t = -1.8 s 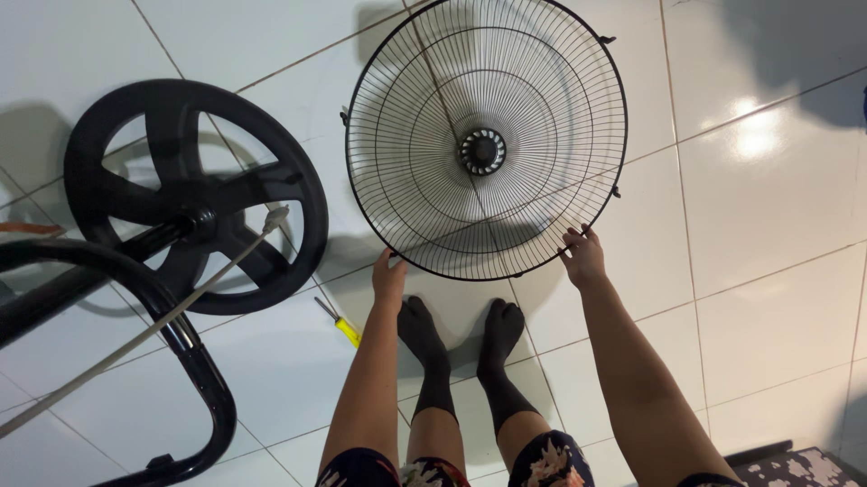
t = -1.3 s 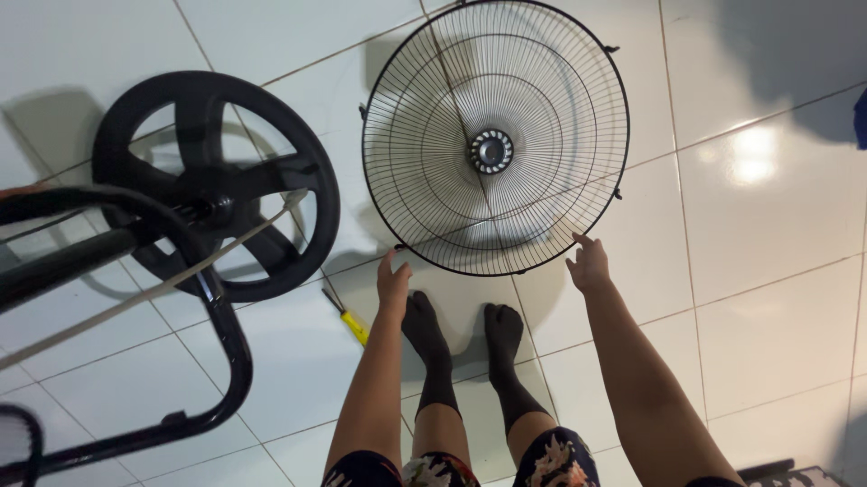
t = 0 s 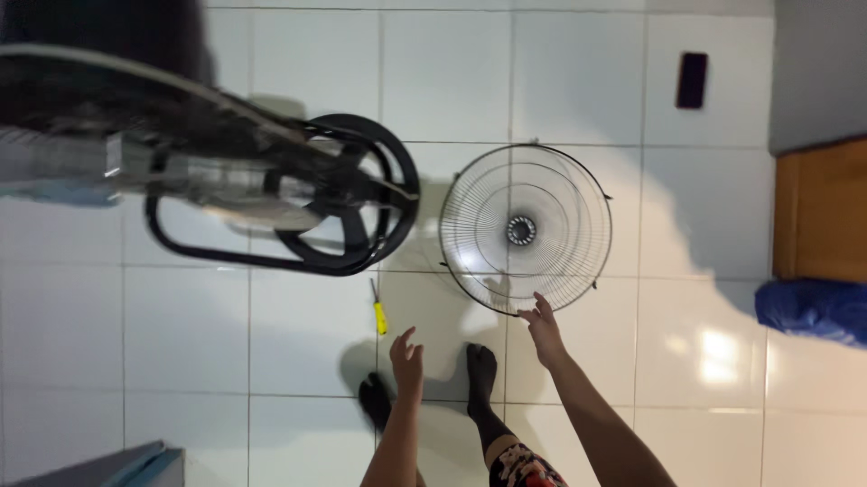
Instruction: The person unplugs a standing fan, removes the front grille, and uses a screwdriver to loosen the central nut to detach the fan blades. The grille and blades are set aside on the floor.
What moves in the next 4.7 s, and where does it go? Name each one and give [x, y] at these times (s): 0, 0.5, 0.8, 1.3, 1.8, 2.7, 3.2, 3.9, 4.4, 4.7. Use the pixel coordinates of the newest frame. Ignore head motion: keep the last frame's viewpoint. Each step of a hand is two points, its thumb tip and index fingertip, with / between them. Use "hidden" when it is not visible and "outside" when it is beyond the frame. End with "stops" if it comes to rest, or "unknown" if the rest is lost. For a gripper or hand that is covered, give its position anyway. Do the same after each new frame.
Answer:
yellow-handled screwdriver: [379, 313] [379, 313] [379, 313] [379, 313] [379, 313] [386, 312] [365, 335] [350, 386] [333, 444] outside
left hand: [420, 340]/[414, 322] [386, 371]/[378, 355] [352, 391]/[341, 376] [338, 396]/[329, 383] [342, 371]/[336, 359] [343, 358]/[336, 346] [344, 371]/[338, 359] [341, 411]/[339, 392] [277, 463]/[273, 442] outside/[237, 479]
right hand: [519, 309]/[535, 289] [452, 334]/[455, 312] [411, 354]/[414, 334] [379, 348]/[385, 335] [388, 330]/[395, 317] [384, 328]/[395, 307] [360, 351]/[365, 340] [351, 404]/[348, 392] [332, 462]/[327, 445] outside

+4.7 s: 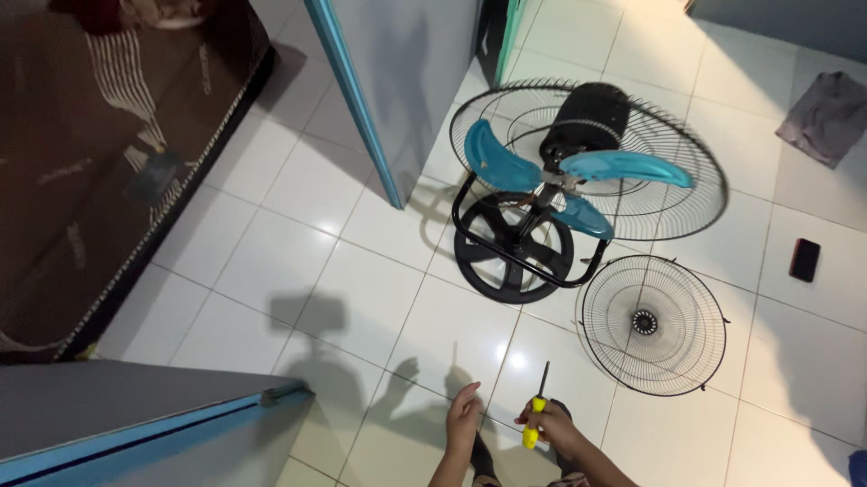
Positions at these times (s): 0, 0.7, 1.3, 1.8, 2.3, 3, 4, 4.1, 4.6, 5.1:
yellow-handled screwdriver: [538, 407] [572, 409] [588, 373] [605, 289] [615, 270] [566, 233] [579, 227] [578, 231] [579, 244] [582, 245]
teal fan blades: [558, 180] [558, 180] [558, 180] [558, 180] [558, 180] [542, 196] [555, 197] [555, 197] [548, 201] [556, 198]
left hand: [480, 398]/[479, 380] [468, 409]/[470, 391] [482, 376]/[483, 358] [510, 280]/[511, 268] [538, 237]/[541, 230] [538, 211]/[541, 212] [552, 211]/[547, 209] [553, 213]/[544, 209] [546, 212]/[543, 209] [547, 207]/[544, 205]
right hand: [526, 421]/[523, 410] [558, 417]/[553, 409] [573, 379]/[572, 374] [596, 304]/[592, 298] [608, 287]/[603, 281] [559, 257]/[562, 249] [569, 252]/[574, 245] [567, 253]/[572, 246] [571, 266]/[574, 256] [573, 266]/[576, 256]

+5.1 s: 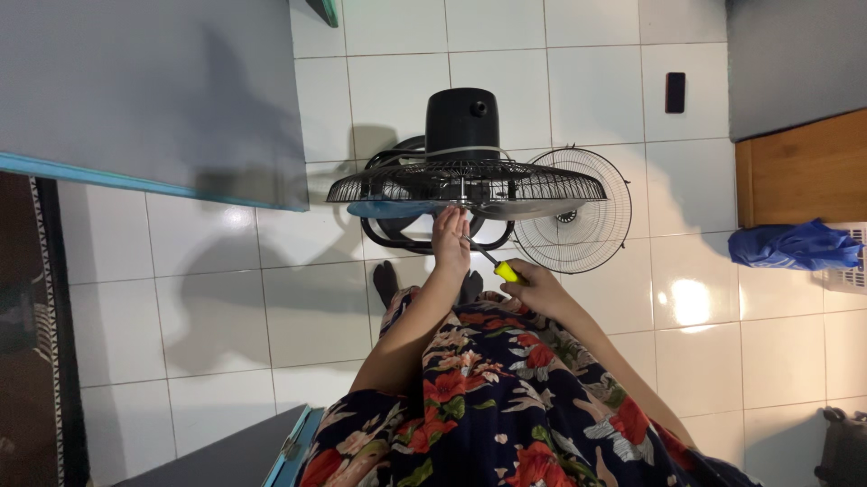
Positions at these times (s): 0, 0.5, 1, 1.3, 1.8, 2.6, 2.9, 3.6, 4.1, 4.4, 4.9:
yellow-handled screwdriver: [504, 271] [506, 262] [510, 241] [499, 215] [494, 206] [494, 201] [492, 202] [492, 192] [492, 196] [489, 198] [482, 199]
right hand: [502, 287]/[501, 270] [503, 280]/[505, 260] [512, 259]/[512, 233] [506, 230]/[501, 212] [500, 219]/[495, 199] [492, 206]/[502, 198] [497, 209]/[496, 195] [484, 202]/[498, 177] [491, 206]/[504, 181] [488, 208]/[498, 188] [488, 204]/[489, 185]

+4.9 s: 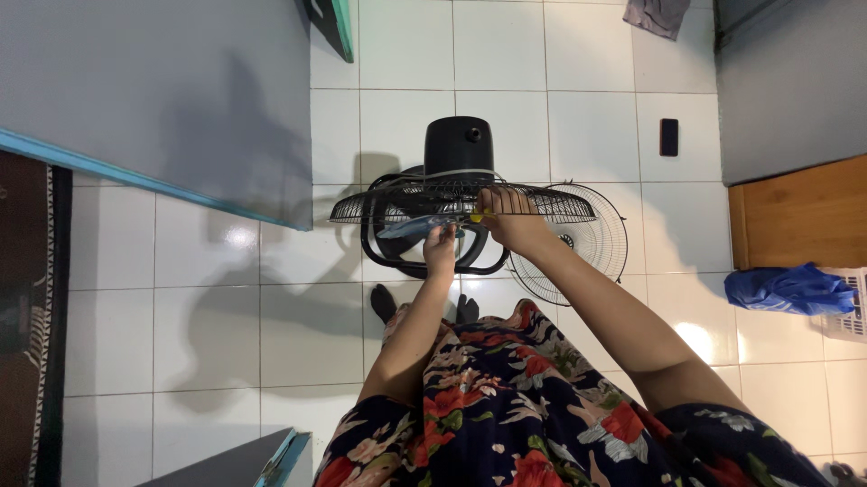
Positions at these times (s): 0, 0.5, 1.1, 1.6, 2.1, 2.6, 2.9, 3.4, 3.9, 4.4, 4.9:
left hand: [455, 223]/[453, 218] [451, 218]/[452, 215] [445, 218]/[446, 210] [445, 218]/[447, 214] [442, 217]/[443, 216] stops
right hand: [482, 223]/[484, 205] [489, 222]/[485, 207] [475, 223]/[463, 201] [467, 223]/[484, 203] [467, 215]/[491, 203] [462, 223]/[479, 202] [459, 228]/[477, 211] [473, 224]/[477, 212] [468, 220]/[476, 218] [476, 218]/[481, 197] [474, 222]/[479, 211]

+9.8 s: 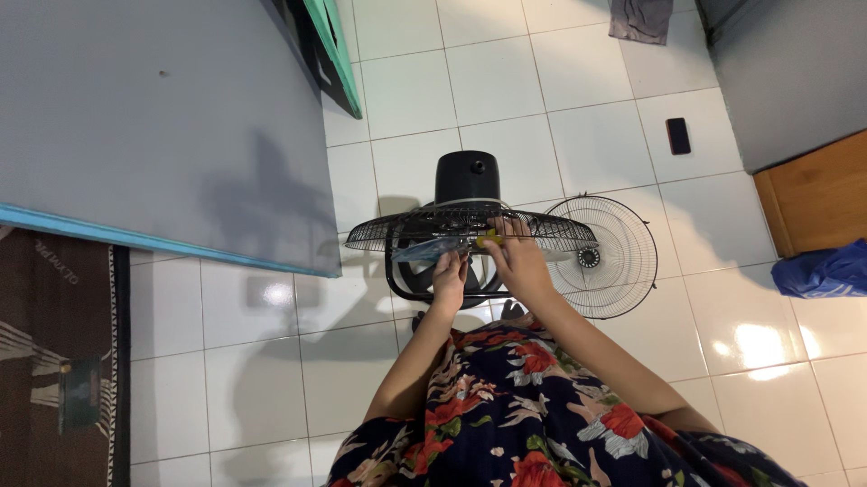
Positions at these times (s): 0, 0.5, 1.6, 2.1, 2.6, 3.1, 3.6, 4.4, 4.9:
yellow-handled screwdriver: [486, 239] [488, 244] [491, 244] [494, 243] [497, 245] [499, 247] [498, 246] [493, 247] [508, 251]
right hand: [488, 244]/[495, 223] [495, 254]/[498, 227] [495, 251]/[502, 233] [496, 245]/[506, 223] [498, 249]/[499, 239] [503, 254]/[507, 240] [512, 255]/[503, 244] [512, 257]/[499, 255] [518, 259]/[516, 242]

